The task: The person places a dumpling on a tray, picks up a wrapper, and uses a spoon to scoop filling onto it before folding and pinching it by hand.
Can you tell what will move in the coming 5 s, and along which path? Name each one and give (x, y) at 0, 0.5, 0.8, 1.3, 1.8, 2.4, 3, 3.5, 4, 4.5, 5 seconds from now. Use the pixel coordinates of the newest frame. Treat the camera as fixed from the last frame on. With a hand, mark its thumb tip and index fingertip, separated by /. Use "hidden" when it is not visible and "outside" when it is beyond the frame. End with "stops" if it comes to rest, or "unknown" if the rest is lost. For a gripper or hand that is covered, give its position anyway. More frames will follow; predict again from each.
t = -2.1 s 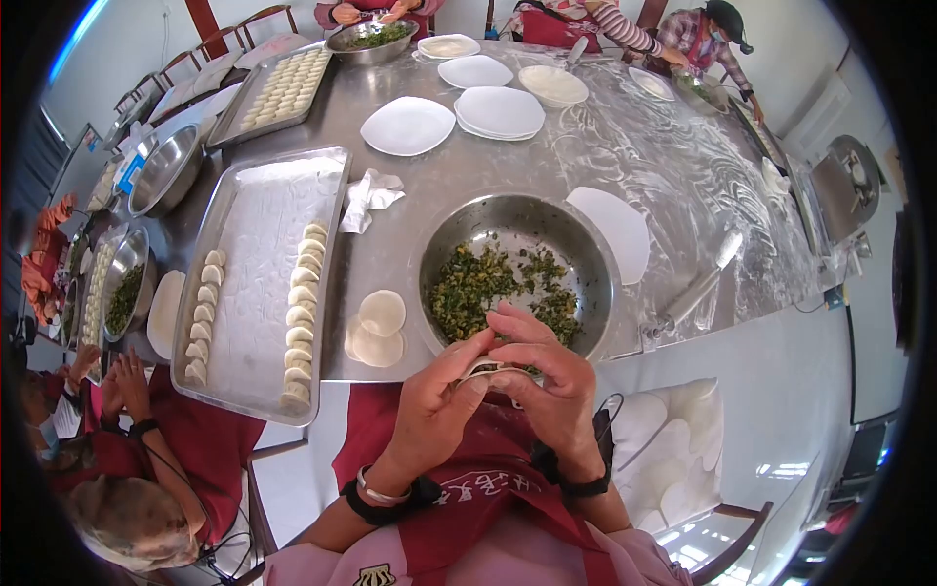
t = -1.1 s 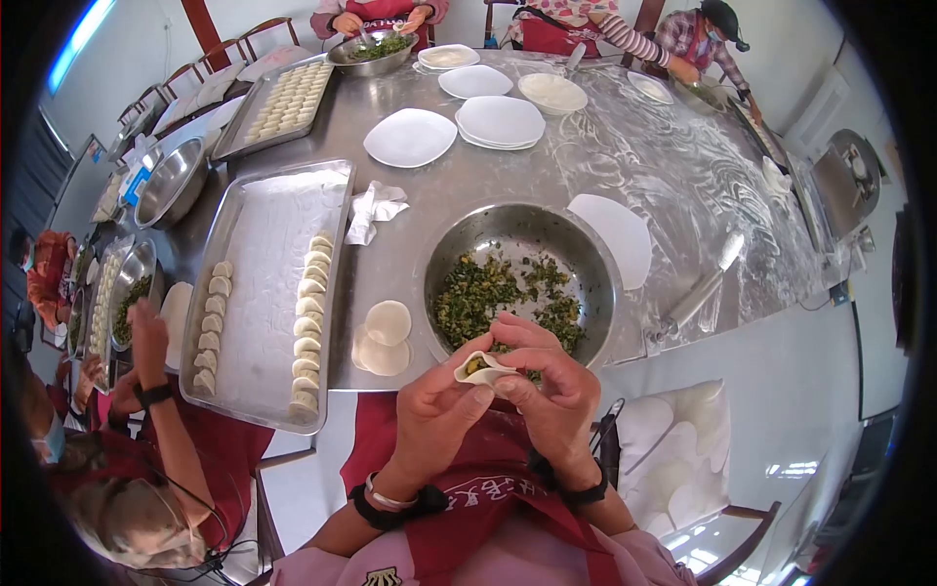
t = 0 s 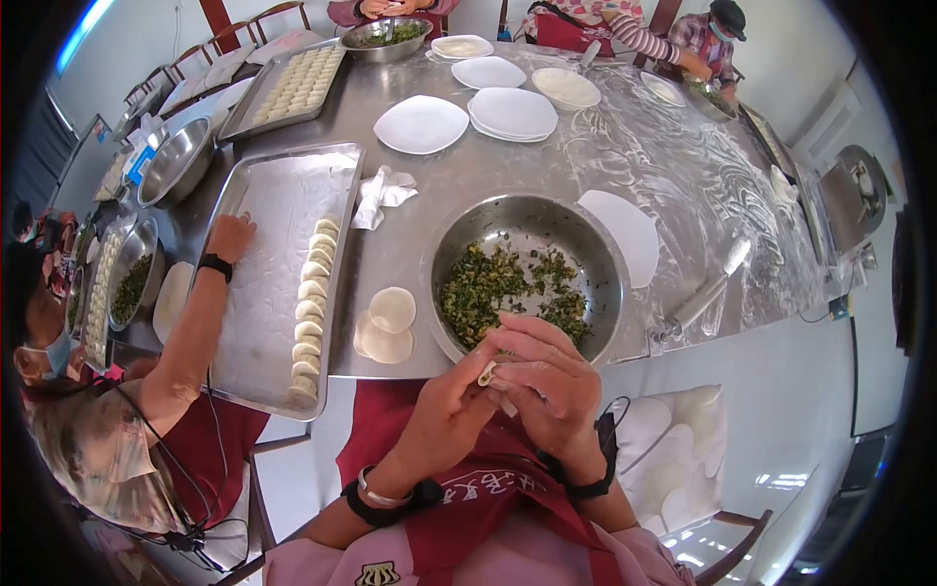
white crescent dumpling: (490, 374) (498, 401) (502, 406) (502, 414) (479, 393) (494, 372) (498, 373) (501, 373) (502, 383) (495, 402) (495, 380)
left hand: (497, 392)/(498, 329) (501, 396)/(493, 328) (500, 401)/(488, 326) (501, 406)/(492, 336) (497, 403)/(500, 359) (461, 365)/(493, 332) (484, 379)/(500, 328) (488, 385)/(505, 330) (485, 384)/(515, 343) (474, 377)/(522, 365) (504, 400)/(516, 351)
right hand: (496, 382)/(500, 363) (484, 399)/(488, 372) (488, 396)/(490, 377) (486, 406)/(485, 383) (480, 406)/(478, 365) (486, 373)/(488, 325) (498, 366)/(501, 319) (513, 365)/(518, 346) (512, 373)/(514, 347) (502, 404)/(499, 376) (503, 384)/(506, 368)

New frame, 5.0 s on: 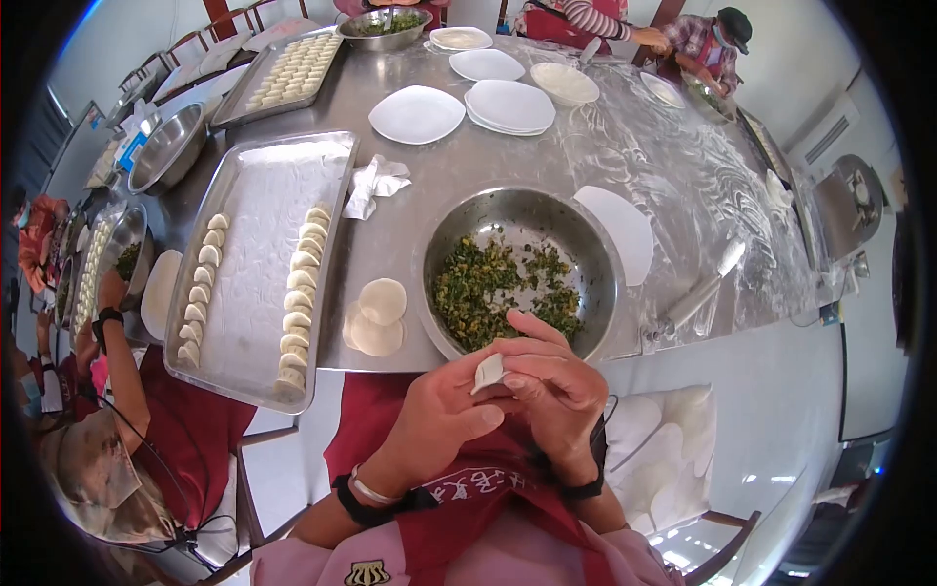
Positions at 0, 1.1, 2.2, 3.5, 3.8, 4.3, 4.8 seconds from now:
white crescent dumpling: (489, 377) (489, 396) (488, 416) (479, 394) (478, 364) (487, 324) (470, 316)
left hand: (498, 398)/(510, 347) (486, 400)/(493, 350) (488, 409)/(502, 387) (483, 425)/(490, 360) (479, 370)/(499, 330) (478, 307)/(507, 295) (464, 293)/(502, 285)
right hand: (498, 381)/(501, 365) (485, 383)/(489, 366) (480, 401)/(485, 392) (462, 411)/(469, 364) (473, 379)/(477, 338) (477, 329)/(477, 285) (479, 310)/(483, 264)

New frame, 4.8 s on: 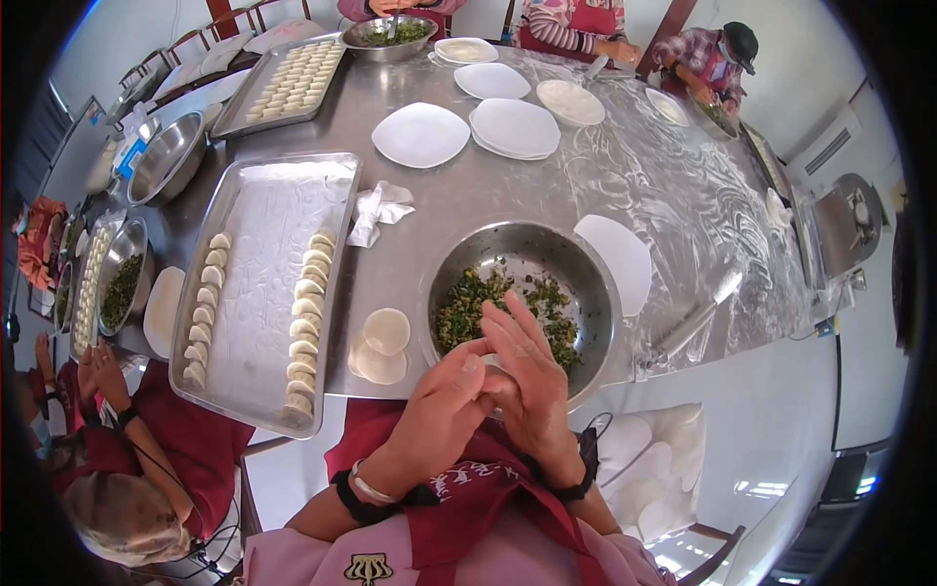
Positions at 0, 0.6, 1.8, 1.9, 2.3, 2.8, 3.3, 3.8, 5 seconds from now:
white crescent dumpling: (478, 373) (462, 362) (454, 388) (459, 394) (467, 397) (478, 398) (488, 383) (426, 330) (328, 220)
flat metal filling spoon: hidden hidden hidden hidden hidden hidden hidden (510, 409) (506, 365)
left hand: (472, 356)/(507, 340) (453, 360)/(476, 334) (461, 401)/(450, 310) (467, 408)/(457, 314) (472, 410)/(464, 317) (484, 412)/(471, 323) (468, 373)/(500, 353) (429, 337)/(443, 307) (323, 219)/(336, 207)
right hand: (485, 371)/(490, 324) (476, 378)/(487, 322) (465, 408)/(473, 374) (468, 406)/(473, 383) (473, 401)/(481, 394) (469, 422)/(476, 370) (471, 401)/(486, 335) (505, 383)/(509, 336) (508, 403)/(501, 382)

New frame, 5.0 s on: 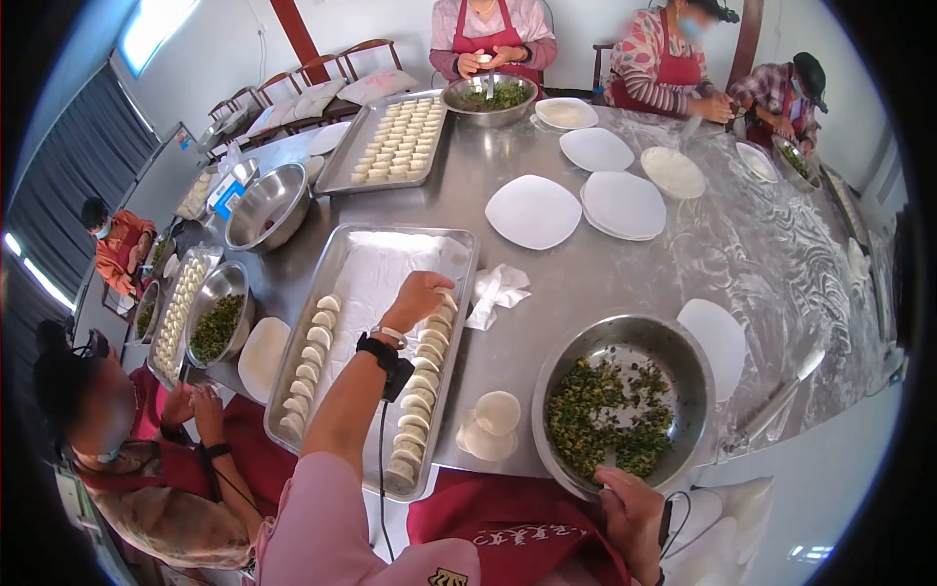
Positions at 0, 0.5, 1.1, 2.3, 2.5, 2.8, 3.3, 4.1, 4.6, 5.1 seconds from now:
round dough wrapper: (496, 413) (496, 413) (496, 413) (503, 419) (482, 411) (476, 419) (522, 431) (537, 429) (556, 417) (541, 426)
flat metal filling spoon: (609, 460) (609, 465) (612, 484) (646, 471) (659, 436) (667, 403) (628, 411) (640, 414) (578, 442) (643, 404)
left hand: (439, 298)/(452, 287) (438, 299)/(456, 290) (450, 334)/(459, 312) (495, 413)/(501, 406) (476, 416)/(484, 410) (472, 419)/(482, 405) (517, 431)/(530, 415) (529, 428)/(545, 408) (540, 410)/(567, 395) (523, 419)/(549, 405)
right hand: (606, 494)/(603, 476) (601, 497)/(600, 480) (627, 504)/(624, 484) (645, 469)/(645, 459) (674, 437)/(674, 428) (674, 398)/(672, 392) (640, 404)/(636, 401) (662, 414)/(655, 404) (605, 474)/(603, 466) (678, 397)/(670, 396)

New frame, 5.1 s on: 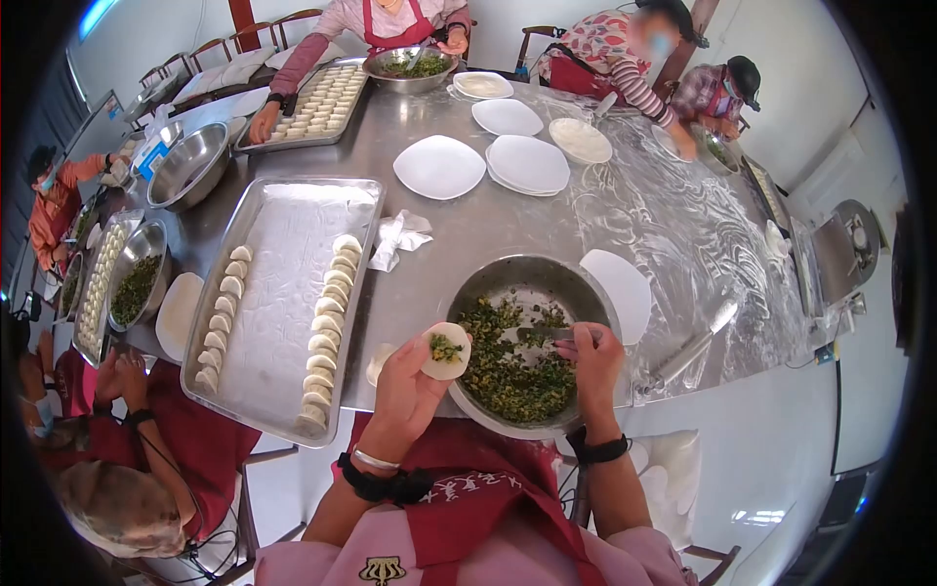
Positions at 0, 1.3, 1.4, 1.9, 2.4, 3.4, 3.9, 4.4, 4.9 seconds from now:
round dough wrapper: (444, 350) (464, 340) (462, 339) (476, 359) (470, 364) (479, 378) (471, 369) (486, 366) (502, 376)
flat metal filling spoon: (546, 334) (492, 354) (487, 355) (531, 356) (530, 362) (531, 367) (558, 373) (500, 423) (509, 417)
left hand: (424, 338)/(449, 328) (444, 328)/(469, 315) (443, 327)/(468, 316) (455, 343)/(482, 330) (450, 346)/(480, 336) (458, 357)/(489, 349) (451, 351)/(481, 344) (467, 350)/(494, 340) (481, 360)/(511, 349)
right hand: (581, 326)/(573, 327) (520, 384)/(519, 373) (514, 389)/(512, 378) (577, 344)/(561, 343) (581, 346)/(567, 345) (573, 351)/(559, 350) (604, 363)/(588, 363) (499, 443)/(501, 422) (513, 402)/(513, 390)

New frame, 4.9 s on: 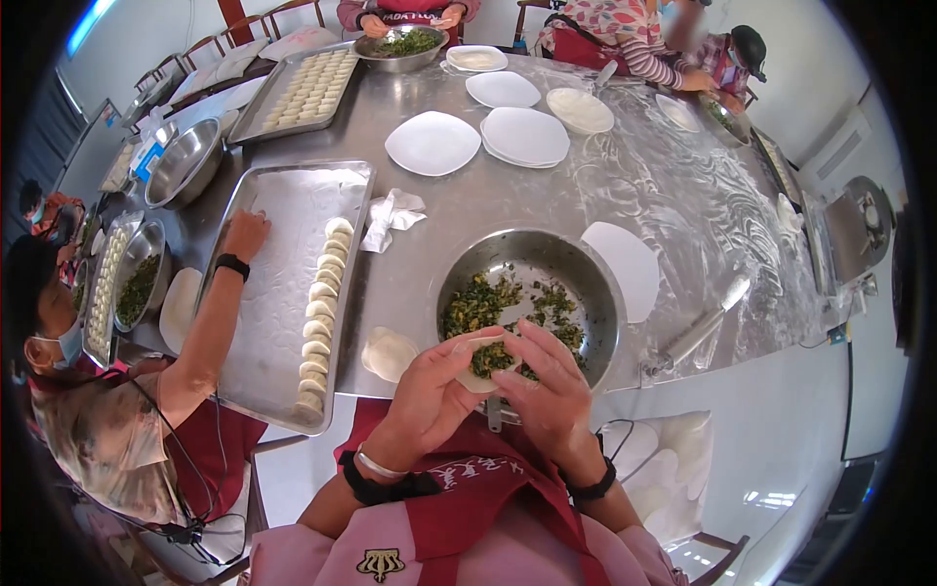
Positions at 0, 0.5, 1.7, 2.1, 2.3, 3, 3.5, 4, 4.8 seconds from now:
left hand: (466, 343)/(500, 331) (499, 378)/(503, 340) (483, 362)/(486, 331) (484, 367)/(492, 339) (486, 368)/(494, 339) (478, 355)/(486, 329) (490, 366)/(496, 338) stops
right hand: (502, 388)/(500, 375) (500, 365)/(502, 351) (501, 366)/(506, 344) (502, 362)/(502, 348) (501, 364)/(505, 349) (501, 359)/(508, 333) (509, 360)/(513, 342) (500, 369)/(505, 349) (501, 368)/(509, 336)

